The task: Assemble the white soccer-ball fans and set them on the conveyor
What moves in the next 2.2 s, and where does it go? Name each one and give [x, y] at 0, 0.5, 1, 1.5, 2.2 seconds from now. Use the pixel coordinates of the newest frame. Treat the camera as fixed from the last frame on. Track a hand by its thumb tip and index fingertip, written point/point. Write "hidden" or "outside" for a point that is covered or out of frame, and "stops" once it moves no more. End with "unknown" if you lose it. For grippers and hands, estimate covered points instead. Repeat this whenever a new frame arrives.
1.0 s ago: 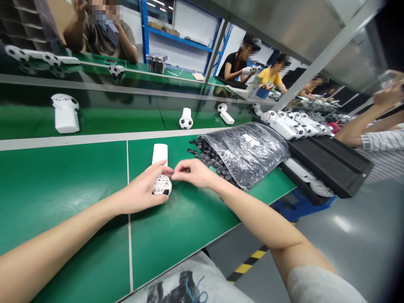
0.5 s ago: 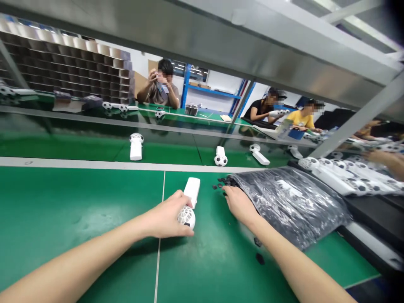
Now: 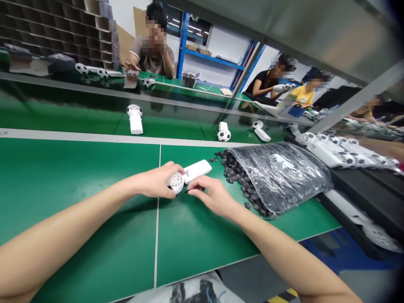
white soccer-ball fan: [185, 177] [187, 175] [184, 117] [193, 126] [193, 126]
left hand: [174, 195]/[185, 175] [182, 189]/[183, 179] [178, 132]/[174, 123] [232, 170]/[228, 157] [173, 206]/[167, 184]
right hand: [191, 189]/[190, 192] [180, 187]/[186, 185] [249, 211]/[249, 207] [227, 185]/[228, 185] [224, 181]/[224, 170]

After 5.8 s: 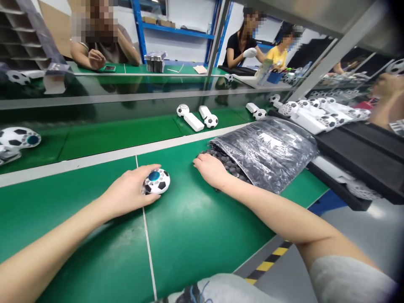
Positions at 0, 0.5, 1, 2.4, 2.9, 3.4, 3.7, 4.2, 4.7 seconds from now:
white soccer-ball fan: [152, 182] [158, 186] [164, 188] [163, 185] [162, 187] [164, 187] [160, 182] [166, 182] [165, 179]
black pentagon piece: hidden [198, 158] [184, 187] [165, 195] [164, 195] [163, 196] hidden hidden hidden
black pentagon piece: hidden hidden hidden [201, 161] [179, 195] [178, 196] [172, 192] [162, 200] hidden
black pentagon piece: hidden hidden hidden hidden hidden hidden [207, 172] [196, 175] [184, 182]
left hand: [155, 194]/[159, 167] [162, 194]/[162, 169] [174, 199]/[171, 168] [158, 189]/[175, 173] [184, 202]/[174, 174] [180, 199]/[176, 178] [174, 199]/[171, 172] [172, 202]/[179, 184] [179, 195]/[184, 191]
right hand: [196, 165]/[197, 166] [205, 163]/[201, 163] [186, 189]/[186, 189] [203, 167]/[199, 169] [181, 194]/[182, 194] [183, 191]/[185, 178] [211, 168]/[210, 169] [197, 177]/[193, 178] [187, 183]/[179, 180]

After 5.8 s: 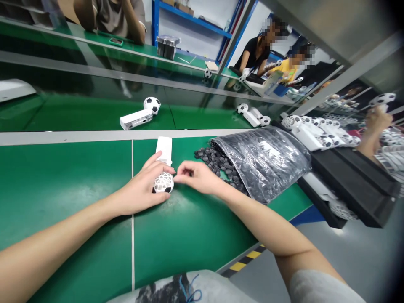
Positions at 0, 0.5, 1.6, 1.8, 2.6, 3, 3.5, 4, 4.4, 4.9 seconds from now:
white soccer-ball fan: [163, 171] [160, 171] [146, 179] [138, 162] [134, 104] stops
white soccer-ball fan: [13, 90] [13, 90] [13, 90] [13, 90] [61, 105] [120, 161] [148, 179] [147, 182] [145, 185] [143, 186]
black pentagon piece: hidden [194, 162] [160, 190] hidden hidden hidden hidden hidden hidden hidden
black pentagon piece: hidden hidden hidden hidden hidden hidden hidden [179, 176] [178, 178] [162, 188]
left hand: [167, 192]/[174, 178] [173, 196]/[170, 173] [157, 193]/[163, 179] [149, 175]/[154, 158] [75, 117]/[62, 104] [123, 176]/[127, 154] [166, 188]/[159, 159] [161, 189]/[163, 159] [161, 188]/[160, 158] [164, 189]/[161, 159]
right hand: [177, 175]/[181, 175] [198, 162]/[195, 160] [159, 189]/[166, 188] [179, 175]/[183, 173] [212, 171]/[209, 172] [202, 159]/[199, 158] [197, 152]/[192, 152] [181, 178]/[174, 176] [179, 180]/[173, 177] [167, 189]/[163, 190]

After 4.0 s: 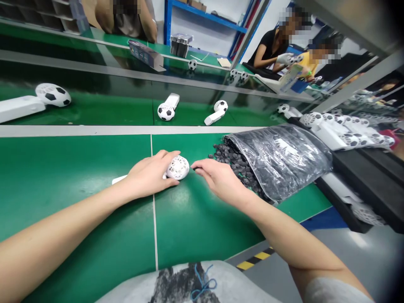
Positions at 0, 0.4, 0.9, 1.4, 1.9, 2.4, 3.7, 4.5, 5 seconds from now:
white soccer-ball fan: [169, 170] [167, 172] [168, 173] [169, 172] [174, 172] [170, 165] [172, 166] stops
black pentagon piece: [195, 168] [194, 169] [179, 178] [177, 177] [180, 182] [168, 175] [166, 178] hidden hidden
black pentagon piece: hidden hidden hidden hidden hidden [196, 168] [180, 182] [167, 182] [167, 184]
left hand: [178, 180]/[179, 153] [178, 179]/[176, 152] [181, 180]/[177, 153] [182, 179]/[179, 158] [175, 181]/[181, 158] [160, 167]/[184, 160] [185, 185]/[184, 162] [176, 194]/[187, 167] [176, 195]/[188, 166]
right hand: [197, 170]/[190, 168] [195, 172]/[189, 169] [184, 179]/[181, 180] [180, 178]/[182, 161] [203, 156]/[204, 155] [201, 168]/[193, 166] [191, 167]/[192, 160] [198, 173]/[193, 174] [194, 182]/[187, 180]

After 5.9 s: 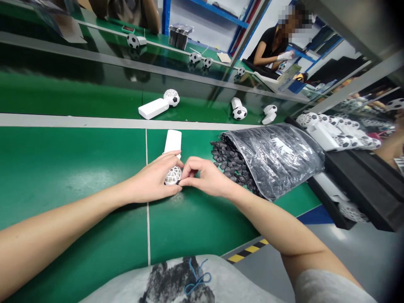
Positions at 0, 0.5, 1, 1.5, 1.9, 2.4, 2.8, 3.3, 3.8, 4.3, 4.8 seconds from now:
white soccer-ball fan: [172, 165] [172, 165] [173, 164] [172, 163] [172, 163] [172, 164] [171, 164] [171, 162] [173, 164] [116, 89] [129, 90]
black pentagon piece: [179, 183] [176, 183] [174, 183] [174, 182] [151, 173] [152, 174] [152, 175] hidden hidden hidden hidden
black pentagon piece: hidden hidden hidden hidden hidden [178, 168] [174, 172] [167, 177] [169, 176] hidden hidden
left hand: [180, 186]/[184, 174] [176, 188]/[182, 173] [174, 185]/[184, 167] [178, 188]/[180, 167] [154, 178]/[173, 161] [154, 180]/[173, 163] [155, 181]/[173, 163] [170, 181]/[175, 163] [166, 179]/[173, 167] [125, 102]/[119, 85] [140, 121]/[134, 108]
right hand: [179, 184]/[185, 183] [176, 186]/[183, 182] [173, 182]/[182, 175] [213, 145]/[211, 146] [215, 138]/[211, 136] [180, 170]/[175, 172] [178, 174]/[172, 175] [173, 174]/[169, 177] [169, 174]/[175, 174] [233, 165]/[235, 162] [226, 167]/[226, 158]

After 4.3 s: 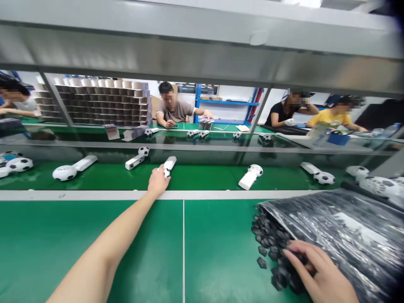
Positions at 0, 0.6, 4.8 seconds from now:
white soccer-ball fan: [73, 169] hidden [155, 222]
left hand: [172, 176]/[169, 165] [180, 191]/[177, 179] [163, 234]/[176, 210]
right hand: [290, 255]/[292, 250] [279, 256]/[275, 241] unknown

